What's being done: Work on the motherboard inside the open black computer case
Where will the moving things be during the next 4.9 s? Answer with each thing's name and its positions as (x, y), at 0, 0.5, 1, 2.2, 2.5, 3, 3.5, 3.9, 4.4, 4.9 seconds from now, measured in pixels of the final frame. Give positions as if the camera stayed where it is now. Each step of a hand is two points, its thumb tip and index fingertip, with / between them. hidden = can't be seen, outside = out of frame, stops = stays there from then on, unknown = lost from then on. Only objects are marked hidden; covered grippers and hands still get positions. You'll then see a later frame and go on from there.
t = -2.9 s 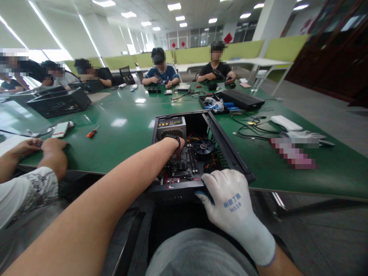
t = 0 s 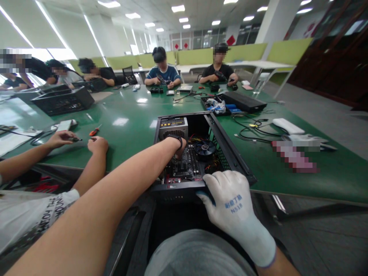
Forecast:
open black computer case: (195, 154) (196, 155) (195, 154) (185, 117) (188, 132) (195, 153) stops
left hand: (190, 148)/(190, 145) (182, 161)/(180, 154) unknown
right hand: (202, 192)/(206, 183) (202, 192)/(206, 183) (198, 192)/(206, 184) (184, 126)/(190, 120) (190, 149)/(197, 144) (200, 187)/(206, 180) (200, 191)/(207, 184) stops

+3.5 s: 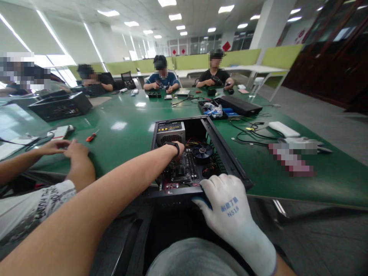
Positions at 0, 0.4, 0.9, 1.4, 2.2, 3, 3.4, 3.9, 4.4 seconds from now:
open black computer case: (191, 159) (192, 159) (192, 159) (192, 159) (193, 159) (192, 158) (184, 130) (181, 118) (186, 135)
left hand: (178, 167)/(180, 155) (181, 165)/(180, 155) (183, 161)/(179, 156) (182, 163)/(180, 156) (181, 166)/(179, 156) (189, 147)/(184, 146) (175, 110)/(173, 117) (166, 114)/(166, 117) (177, 128)/(173, 122)
right hand: (197, 197)/(204, 190) (197, 197)/(203, 189) (197, 198)/(204, 189) (197, 197)/(203, 189) (198, 197)/(203, 189) (197, 189)/(204, 183) (185, 138)/(192, 132) (184, 124)/(187, 118) (187, 150)/(193, 144)

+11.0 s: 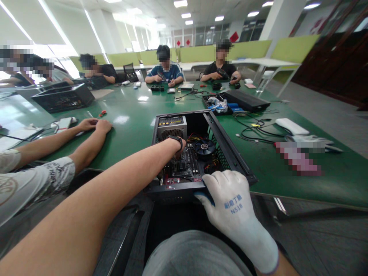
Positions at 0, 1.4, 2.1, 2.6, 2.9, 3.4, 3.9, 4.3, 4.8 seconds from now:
left hand: (180, 161)/(179, 153) (181, 160)/(178, 155) (180, 160)/(178, 151) (181, 160)/(179, 151) (184, 159)/(180, 152) (181, 160)/(180, 152) (181, 161)/(178, 153) (183, 158)/(180, 155) (193, 138)/(189, 139)

